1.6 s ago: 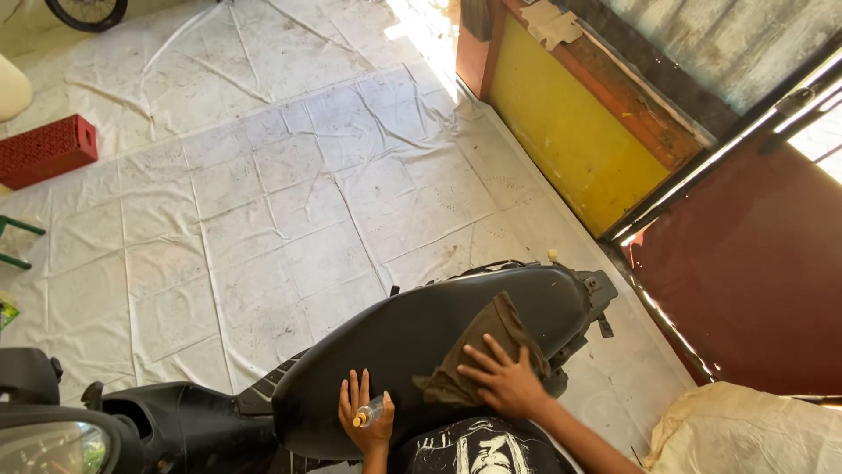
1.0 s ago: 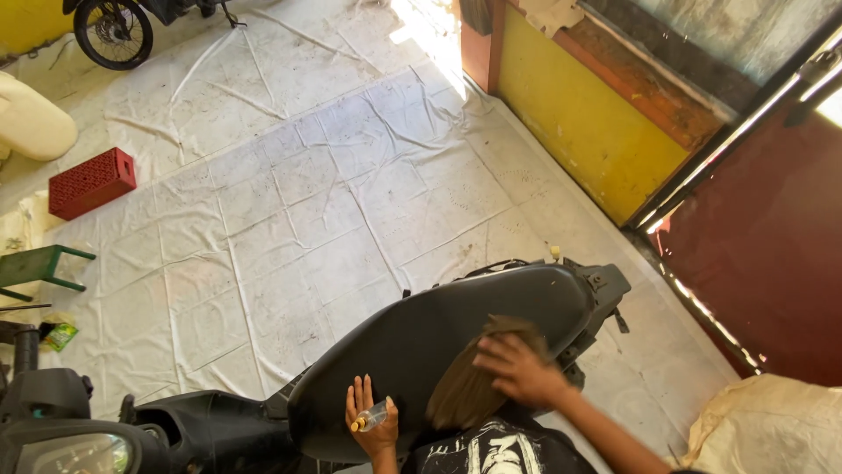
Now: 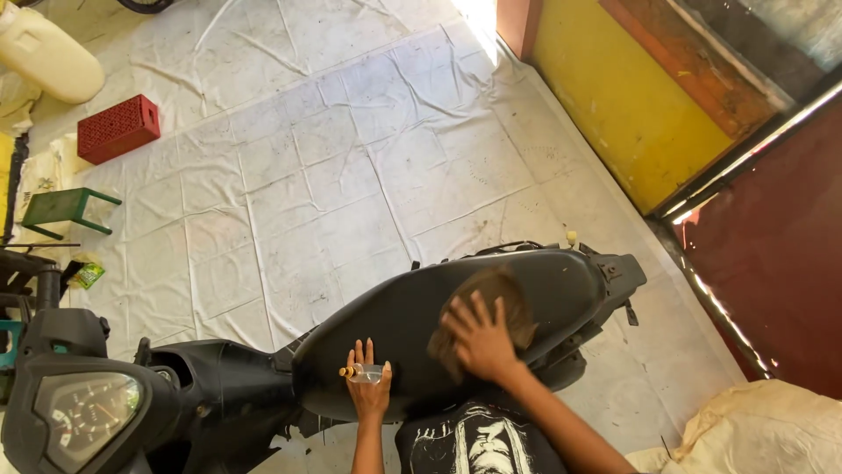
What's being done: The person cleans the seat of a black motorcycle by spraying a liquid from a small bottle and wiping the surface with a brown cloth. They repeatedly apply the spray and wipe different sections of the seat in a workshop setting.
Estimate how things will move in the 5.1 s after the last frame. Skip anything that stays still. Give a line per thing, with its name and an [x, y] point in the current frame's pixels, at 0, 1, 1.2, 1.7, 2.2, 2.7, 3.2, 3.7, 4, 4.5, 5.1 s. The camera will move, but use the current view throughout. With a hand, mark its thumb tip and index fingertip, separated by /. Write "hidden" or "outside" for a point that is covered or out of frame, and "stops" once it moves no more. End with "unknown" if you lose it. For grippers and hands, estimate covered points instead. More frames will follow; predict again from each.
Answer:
brown cloth: [484, 320] [489, 304] [436, 335] [503, 314] [491, 304] [411, 348] [412, 339] [429, 318] [494, 310] [460, 334] [457, 335]
small clear spray bottle with gold nozzle: [363, 374] [327, 340] [305, 340] [317, 339] [322, 340] [321, 337] [329, 335] [332, 333] [337, 345] stops
left hand: [389, 363]/[369, 340] [333, 350]/[324, 356] [327, 340]/[322, 358] [334, 334]/[318, 348] [341, 337]/[323, 318] [342, 334]/[326, 314] [348, 333]/[334, 313] [354, 328]/[338, 309] [355, 344]/[341, 325] [355, 339]/[341, 320] [353, 338]/[337, 319]
right hand: [455, 345]/[444, 314] [474, 305]/[491, 269] [401, 367]/[391, 334] [477, 315]/[490, 286] [489, 308]/[505, 275] [416, 353]/[413, 324] [386, 369]/[375, 338] [399, 348]/[397, 318] [473, 313]/[497, 284] [453, 339]/[468, 305] [441, 334]/[458, 304]

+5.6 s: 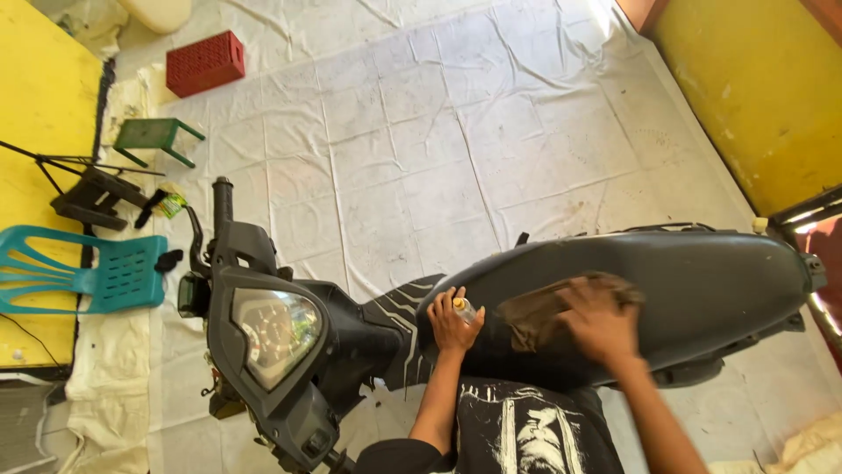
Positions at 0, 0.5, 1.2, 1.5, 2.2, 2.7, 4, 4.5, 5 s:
brown cloth: [566, 311] [549, 325] [582, 319] [630, 294] [590, 294] [589, 286] [574, 303] [604, 288] [634, 282]
right hand: [561, 316]/[560, 289] [528, 363]/[515, 335] [573, 324]/[579, 290] [572, 311]/[584, 277] [537, 325]/[538, 297] [562, 298]/[571, 270] [537, 342]/[536, 308] [554, 324]/[554, 291] [601, 290]/[622, 259]

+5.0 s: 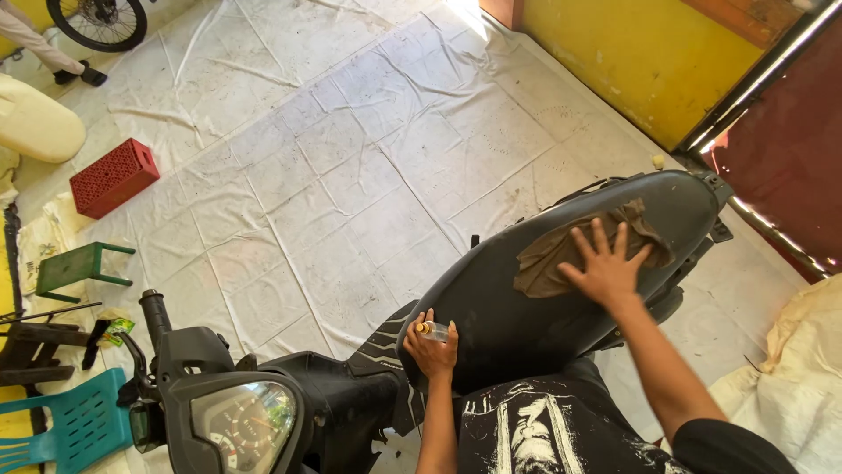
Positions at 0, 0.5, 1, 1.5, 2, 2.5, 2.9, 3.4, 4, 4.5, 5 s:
brown cloth: [588, 252] [598, 265] [535, 301] [507, 314] [516, 287] [621, 237] [554, 233] [505, 288] [561, 289] [633, 287] [635, 296]
small clear spray bottle with gold nozzle: [433, 330] [435, 329] [433, 335] [430, 334] [425, 338] [423, 336] [417, 338] [425, 315] [504, 299] [568, 318] [590, 322]
left hand: [454, 321]/[432, 309] [456, 322]/[435, 308] [455, 326]/[435, 312] [451, 325]/[432, 312] [447, 328]/[429, 314] [446, 327]/[429, 314] [441, 327]/[425, 314] [448, 323]/[426, 309] [533, 323]/[526, 311] [590, 331]/[574, 286] [611, 337]/[599, 322]
right hand: [561, 268]/[572, 234] [593, 270]/[594, 243] [538, 302]/[531, 279] [499, 349]/[483, 326] [492, 334]/[479, 308] [567, 255]/[588, 227] [551, 273]/[558, 242] [523, 313]/[499, 308] [591, 279]/[570, 253] [603, 264]/[611, 282] [626, 276]/[617, 265]

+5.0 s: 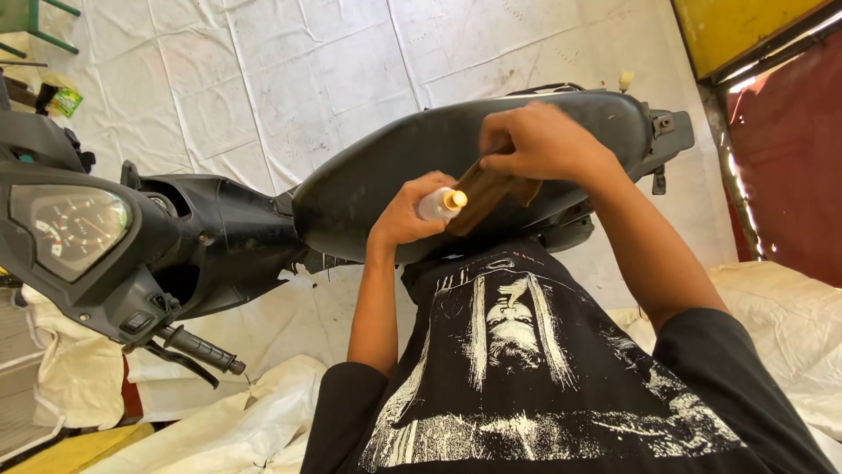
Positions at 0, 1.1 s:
brown cloth: [493, 192] [530, 138]
small clear spray bottle with gold nozzle: [441, 204] [450, 174]
left hand: [452, 226]/[451, 209] [441, 196]/[439, 183]
right hand: [492, 167]/[494, 153] [491, 143]/[492, 126]

